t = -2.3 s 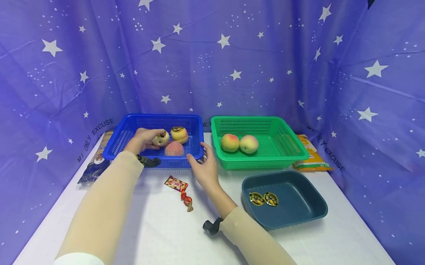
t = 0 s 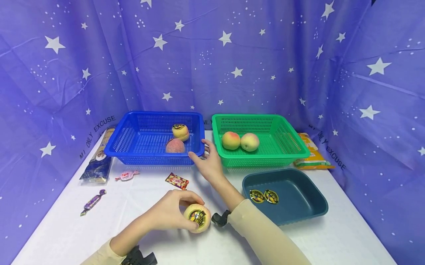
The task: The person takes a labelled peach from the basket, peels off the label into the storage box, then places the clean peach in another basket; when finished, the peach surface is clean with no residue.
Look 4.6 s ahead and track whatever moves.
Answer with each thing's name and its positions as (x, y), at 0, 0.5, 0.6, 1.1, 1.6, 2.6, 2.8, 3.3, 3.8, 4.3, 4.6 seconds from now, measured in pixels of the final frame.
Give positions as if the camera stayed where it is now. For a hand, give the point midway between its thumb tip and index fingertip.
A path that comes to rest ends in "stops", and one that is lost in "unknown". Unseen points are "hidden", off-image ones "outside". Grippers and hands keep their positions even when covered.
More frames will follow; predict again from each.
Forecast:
black and gold label: (197, 217) (198, 216) (199, 216) (199, 216) (198, 216) (200, 216) (201, 218) (226, 216) (257, 200) (264, 209) (265, 216)
right hand: (205, 146) (206, 150) (208, 153) (208, 186) (208, 205) (209, 212) (213, 214) (241, 212) (271, 198) (278, 204) (279, 207)

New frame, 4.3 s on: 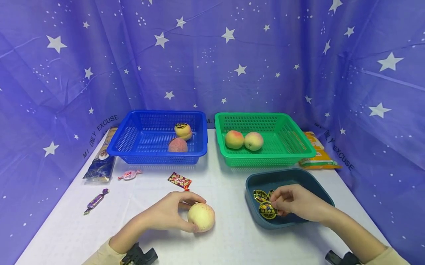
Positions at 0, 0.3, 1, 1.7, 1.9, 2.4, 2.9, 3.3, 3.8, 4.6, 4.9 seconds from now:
pale yellow peach: (202, 218) (202, 217) (204, 218) (225, 187) (232, 167) (240, 146) (240, 140) (239, 141) (237, 149) stops
left hand: (211, 216) (211, 217) (215, 217) (234, 184) (242, 165) (252, 144) (252, 137) (251, 138) (251, 140) (242, 137) (221, 133)
right hand: (282, 205) (284, 208) (299, 166) (314, 144) (313, 145) (312, 145) (313, 145) (313, 145) (312, 145) (296, 148) (274, 156)

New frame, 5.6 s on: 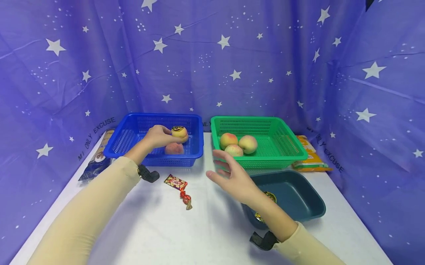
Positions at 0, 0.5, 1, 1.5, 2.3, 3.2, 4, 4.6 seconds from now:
pink peach: (174, 149) (174, 149) (173, 148) (174, 148) (181, 135) (189, 185) (194, 220) (195, 220)
black and gold label: hidden hidden hidden hidden (174, 128) (183, 178) (192, 212) (194, 212)
left hand: (186, 137) (183, 142) (184, 143) (185, 145) (192, 131) (200, 185) (205, 220) (204, 219)
right hand: (219, 162) (206, 157) (204, 148) (205, 146) (205, 146) (205, 147) (205, 147) (205, 170)

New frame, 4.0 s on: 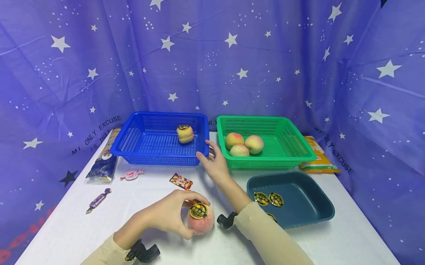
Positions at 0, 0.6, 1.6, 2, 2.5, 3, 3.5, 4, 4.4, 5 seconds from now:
pink peach: (201, 219) (201, 220) (202, 222) (202, 221) (202, 221) (201, 221) (201, 221) (201, 222) (202, 221) (217, 203)
black and gold label: (198, 211) (199, 211) (202, 215) (212, 218) (250, 211) (286, 195) (293, 194) stops
left hand: (210, 220) (209, 219) (211, 220) (210, 221) (210, 221) (210, 220) (209, 220) (209, 223) (210, 222) (225, 201)
right hand: (211, 147) (211, 169) (209, 211) (221, 212) (261, 203) (296, 188) (308, 189) (305, 184) (312, 159) (315, 148)

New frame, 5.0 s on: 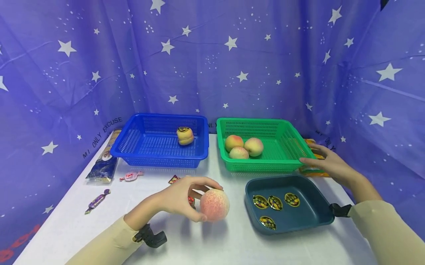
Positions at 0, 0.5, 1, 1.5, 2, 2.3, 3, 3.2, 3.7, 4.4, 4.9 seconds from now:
pink peach: (214, 205) (242, 163) (255, 146) (260, 146) (262, 151) (264, 152) (271, 143) stops
left hand: (223, 203) (251, 161) (267, 144) (272, 144) (275, 147) (274, 148) (262, 140) (245, 129) (211, 119) (193, 127) (195, 130)
right hand: (315, 151) (314, 151) (315, 151) (314, 151) (314, 151) (313, 150) (304, 149) (294, 148) (257, 156) (214, 161) (210, 151)

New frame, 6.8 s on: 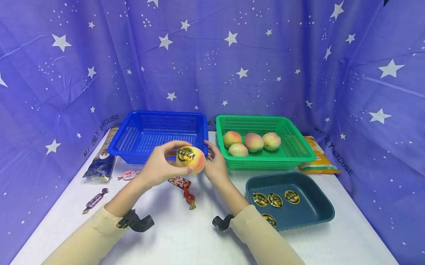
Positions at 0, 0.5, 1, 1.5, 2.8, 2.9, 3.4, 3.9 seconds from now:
yellow-orange peach: (191, 160) (195, 201) (197, 229) stops
black and gold label: (186, 155) (192, 197) (194, 226) (197, 228) (202, 227) (202, 228) (220, 218) (265, 204)
left hand: (201, 158) (206, 201) (206, 229) (209, 231) stops
right hand: (211, 147) (210, 147) (210, 147) (212, 150) (206, 222) (207, 222) (233, 212) (278, 198)

